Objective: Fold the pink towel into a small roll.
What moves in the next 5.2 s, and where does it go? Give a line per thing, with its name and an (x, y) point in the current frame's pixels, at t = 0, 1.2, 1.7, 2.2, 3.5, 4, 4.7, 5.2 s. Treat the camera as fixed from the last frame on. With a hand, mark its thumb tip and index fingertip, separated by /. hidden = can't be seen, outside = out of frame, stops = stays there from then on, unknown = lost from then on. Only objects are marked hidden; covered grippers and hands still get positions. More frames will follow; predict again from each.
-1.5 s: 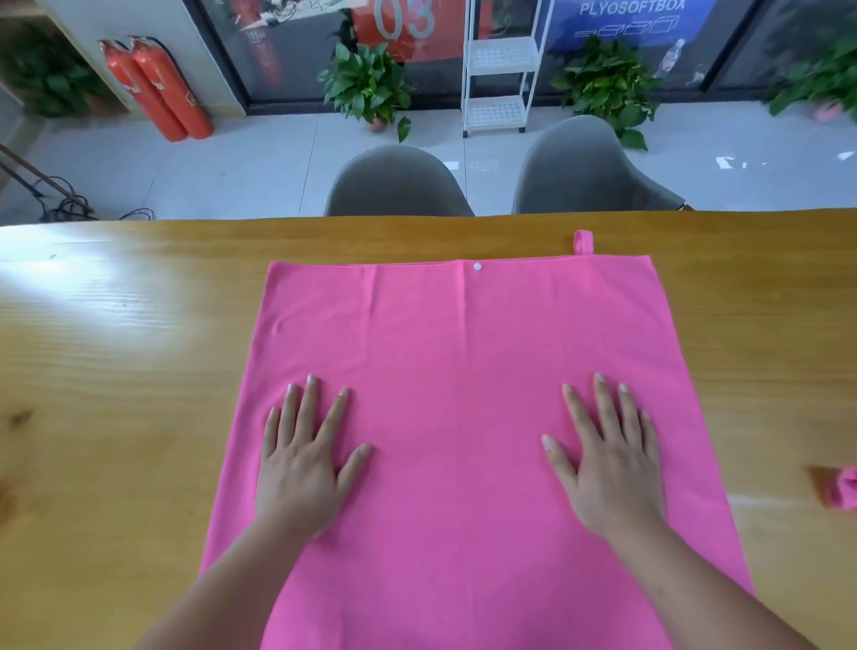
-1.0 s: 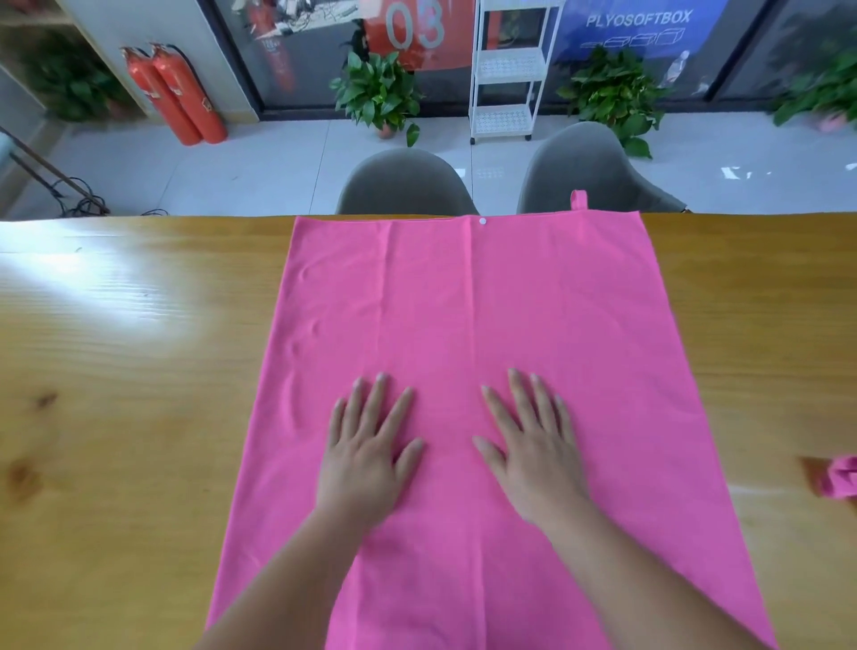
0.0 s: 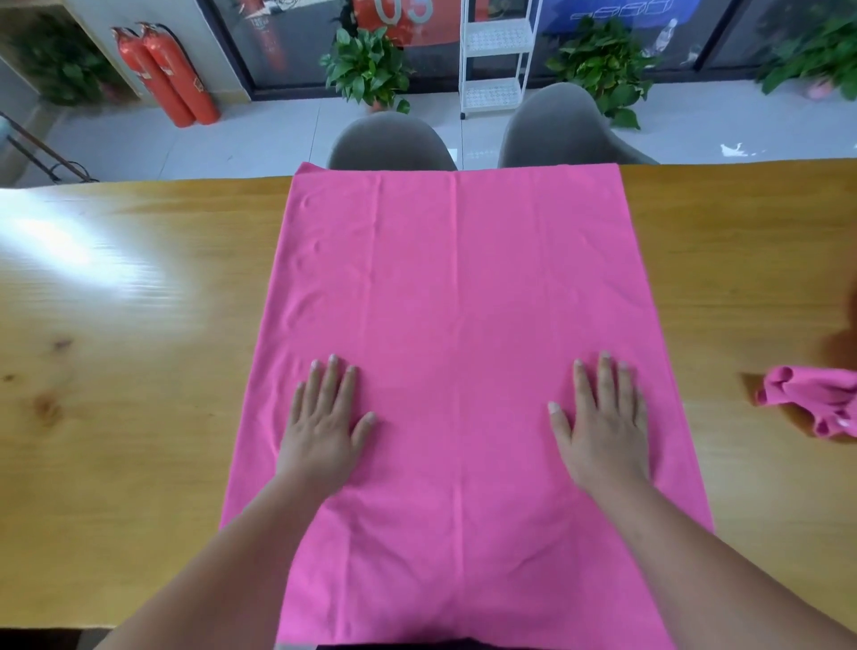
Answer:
pink towel: (459, 362) (457, 372) (467, 393) (467, 393) (467, 393) (462, 390) (435, 406) (438, 402)
left hand: (372, 413)/(348, 369) (310, 584)/(286, 518) (312, 624)/(288, 537) (274, 553)/(261, 480) (221, 419)/(241, 366) (243, 363)/(258, 321) (222, 344)/(237, 311) (214, 330)/(232, 273)
right hand: (557, 402)/(585, 363) (579, 592)/(612, 531) (579, 618)/(617, 555) (383, 552)/(417, 485) (201, 490)/(244, 441) (222, 514)/(231, 484) (154, 487)/(191, 459) (126, 481)/(203, 450)

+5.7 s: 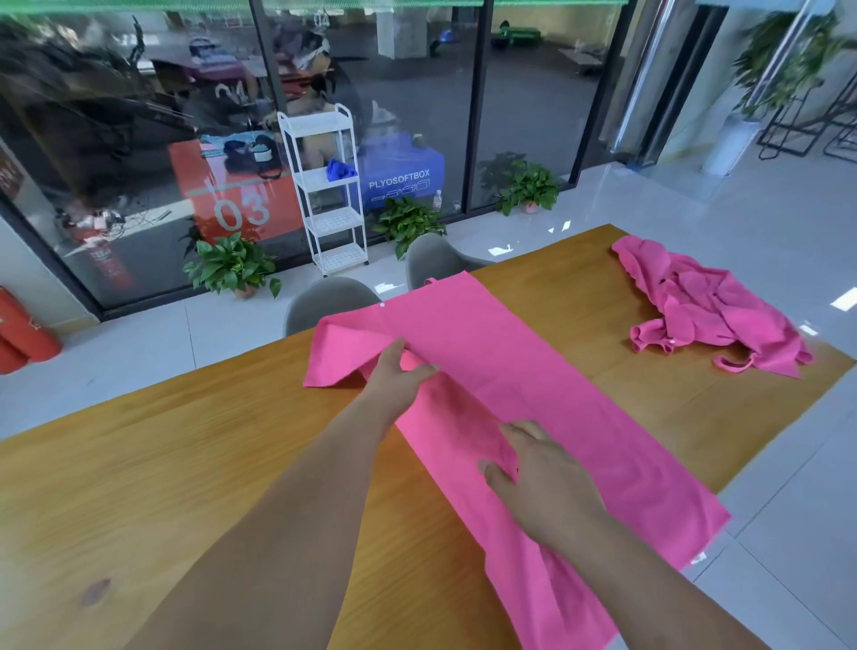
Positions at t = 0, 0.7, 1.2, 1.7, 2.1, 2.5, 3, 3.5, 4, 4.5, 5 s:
pink towel: (502, 415) (509, 405) (503, 401) (509, 412) (507, 411) (514, 412) (525, 411) (532, 411) (543, 410) (534, 411) (534, 410)
left hand: (438, 367)/(402, 338) (536, 329)/(505, 297) (560, 405)/(542, 372) (567, 476)/(556, 440) (580, 514)/(565, 470) (591, 515)/(563, 474) (756, 529)/(746, 494) (674, 596)/(624, 557) (621, 607)/(612, 612) (629, 620)/(626, 644) (631, 622)/(630, 635)
right hand: (485, 454)/(505, 415) (611, 380)/(598, 365) (627, 411)/(615, 397) (630, 460)/(618, 432) (646, 501)/(631, 462) (657, 494)/(637, 456) (726, 457)/(713, 442) (722, 466)/(715, 458) (747, 469)/(736, 472) (752, 500)/(742, 498) (733, 499)/(741, 493)

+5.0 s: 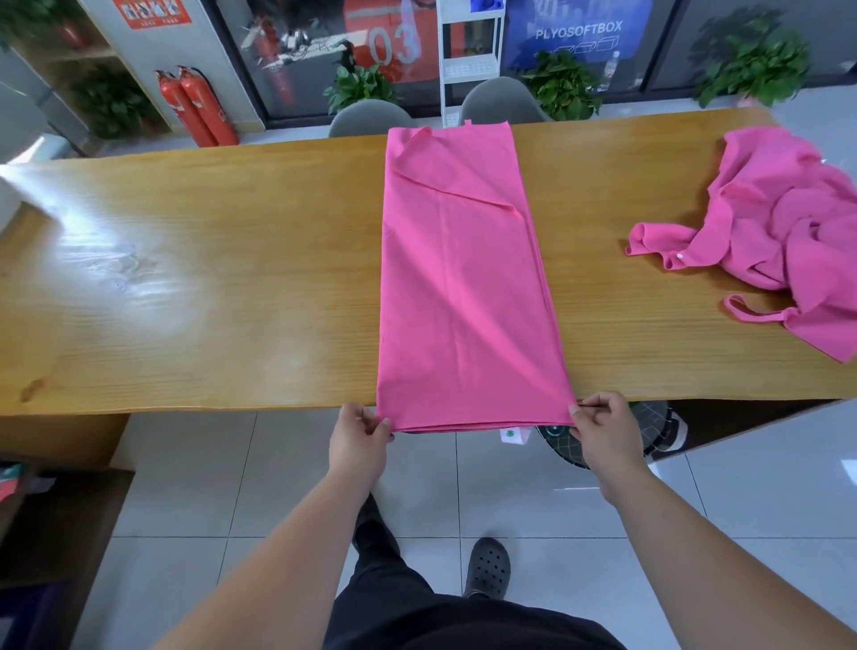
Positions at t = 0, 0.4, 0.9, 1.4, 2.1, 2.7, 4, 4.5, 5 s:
pink towel: (463, 268) (460, 270) (464, 277) (460, 237) (460, 328) (460, 312) (456, 315) (446, 305) (461, 290)
left hand: (384, 424)/(372, 427) (380, 418)/(375, 412) (382, 424)/(387, 404) (361, 306)/(361, 286) (363, 499)/(380, 483) (409, 425)/(414, 373) (412, 337)/(414, 320) (396, 313)/(402, 290) (422, 275)/(423, 252)
right hand: (570, 408)/(581, 406) (564, 417)/(561, 391) (562, 424)/(553, 413) (607, 298)/(590, 277) (585, 496)/(559, 486) (512, 411)/(518, 361) (472, 331)/(479, 328) (450, 299)/(451, 275) (523, 240)/(512, 225)

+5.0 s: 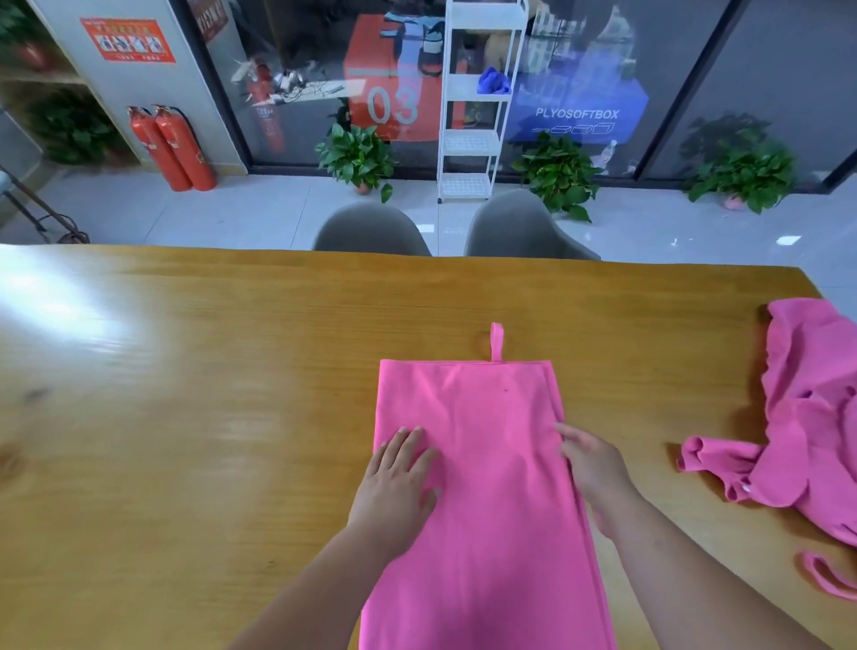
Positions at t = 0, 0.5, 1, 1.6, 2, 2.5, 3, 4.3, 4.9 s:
pink towel: (482, 516) (481, 482) (479, 481) (483, 469) (493, 467) (498, 487) (502, 478) (480, 471) (478, 512)
left hand: (431, 485)/(433, 446) (438, 430)/(435, 394) (395, 377)/(391, 348) (397, 356)/(391, 346) (388, 336)/(377, 324) (390, 339)/(388, 321) (400, 326)/(397, 303) (449, 416)/(427, 371) (441, 486)/(425, 433)
right hand: (562, 452)/(547, 425) (556, 419)/(540, 389) (537, 378)/(552, 370) (550, 364)/(556, 358) (593, 338)/(588, 334) (626, 339)/(612, 332) (615, 333)/(609, 328) (500, 409)/(513, 372) (501, 479)/(516, 436)

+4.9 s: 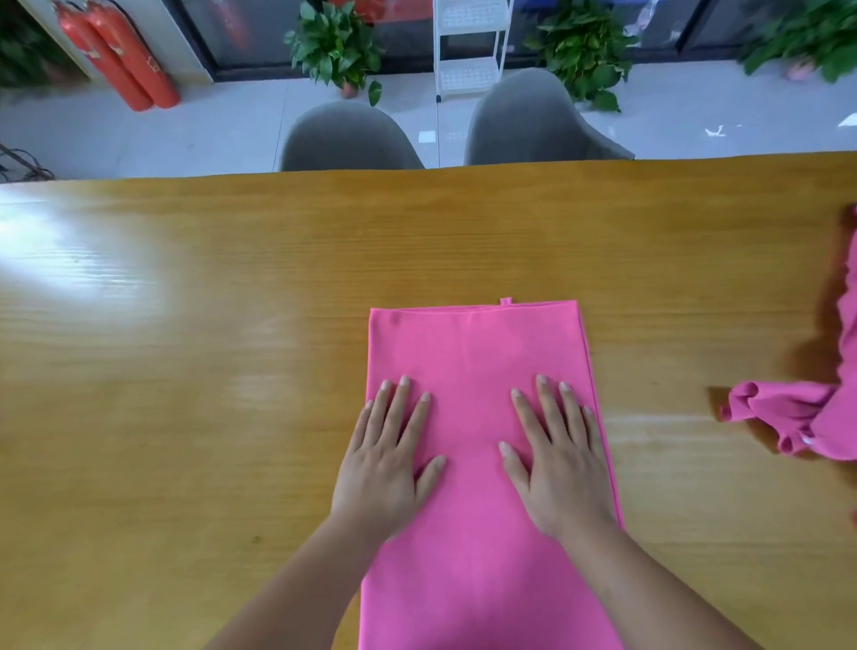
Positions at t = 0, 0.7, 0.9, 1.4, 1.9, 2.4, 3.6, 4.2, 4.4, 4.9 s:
pink towel: (482, 482) (487, 471) (486, 438) (489, 420) (491, 382) (490, 370) (489, 391) (497, 408) stops
left hand: (438, 455)/(418, 395) (450, 471)/(427, 410) (453, 406)/(429, 352) (450, 451)/(432, 393) (474, 430)/(458, 374) (474, 386)/(457, 338) (418, 607)/(413, 525) (406, 613)/(417, 547) (391, 554)/(397, 486) (359, 411)/(357, 359)
right hand: (509, 444)/(526, 393) (517, 470)/(533, 416) (514, 402)/(528, 356) (529, 450)/(547, 399) (510, 426)/(529, 378) (503, 389)/(522, 345) (553, 611)/(550, 547) (533, 641)/(556, 579) (497, 586)/(532, 555) (362, 507)/(388, 455)

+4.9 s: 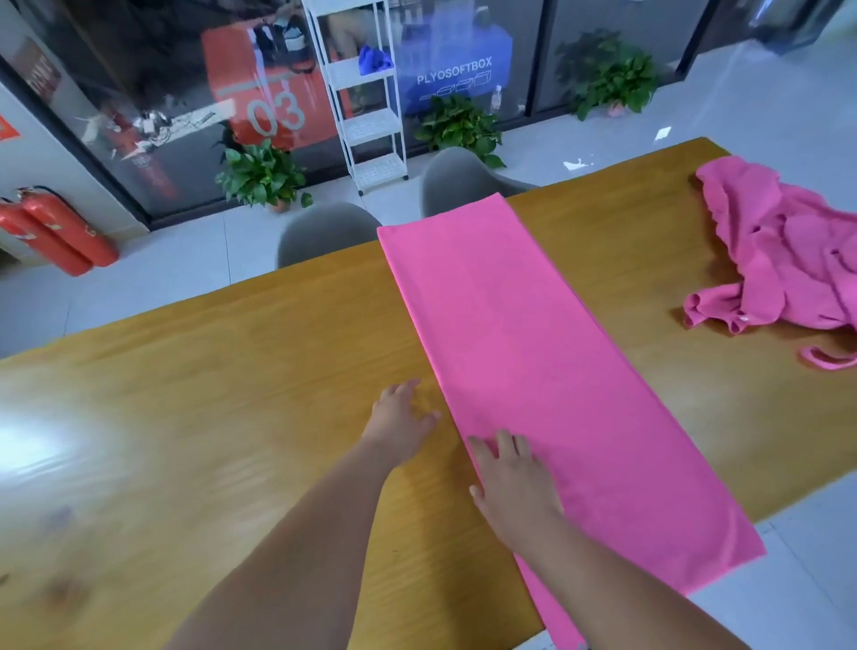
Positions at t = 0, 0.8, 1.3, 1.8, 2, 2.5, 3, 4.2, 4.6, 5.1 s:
pink towel: (529, 382) (526, 383) (526, 385) (548, 372) (549, 366) (545, 371) (550, 365) (571, 383) stops
left hand: (437, 413)/(415, 378) (441, 352)/(429, 332) (443, 341)/(426, 325) (501, 311)/(480, 292) (532, 307)/(512, 284) (597, 389)/(590, 353) (597, 484)/(589, 438) (698, 613)/(663, 551) (676, 603)/(645, 549) (683, 621)/(649, 593)
right hand: (472, 482)/(475, 435) (477, 465)/(480, 440) (485, 466)/(491, 437) (589, 423)/(579, 399) (630, 410)/(614, 388) (659, 430)/(636, 413) (667, 487)/(645, 445) (747, 558)/(734, 529) (750, 537)/(747, 520) (764, 553)/(748, 543)

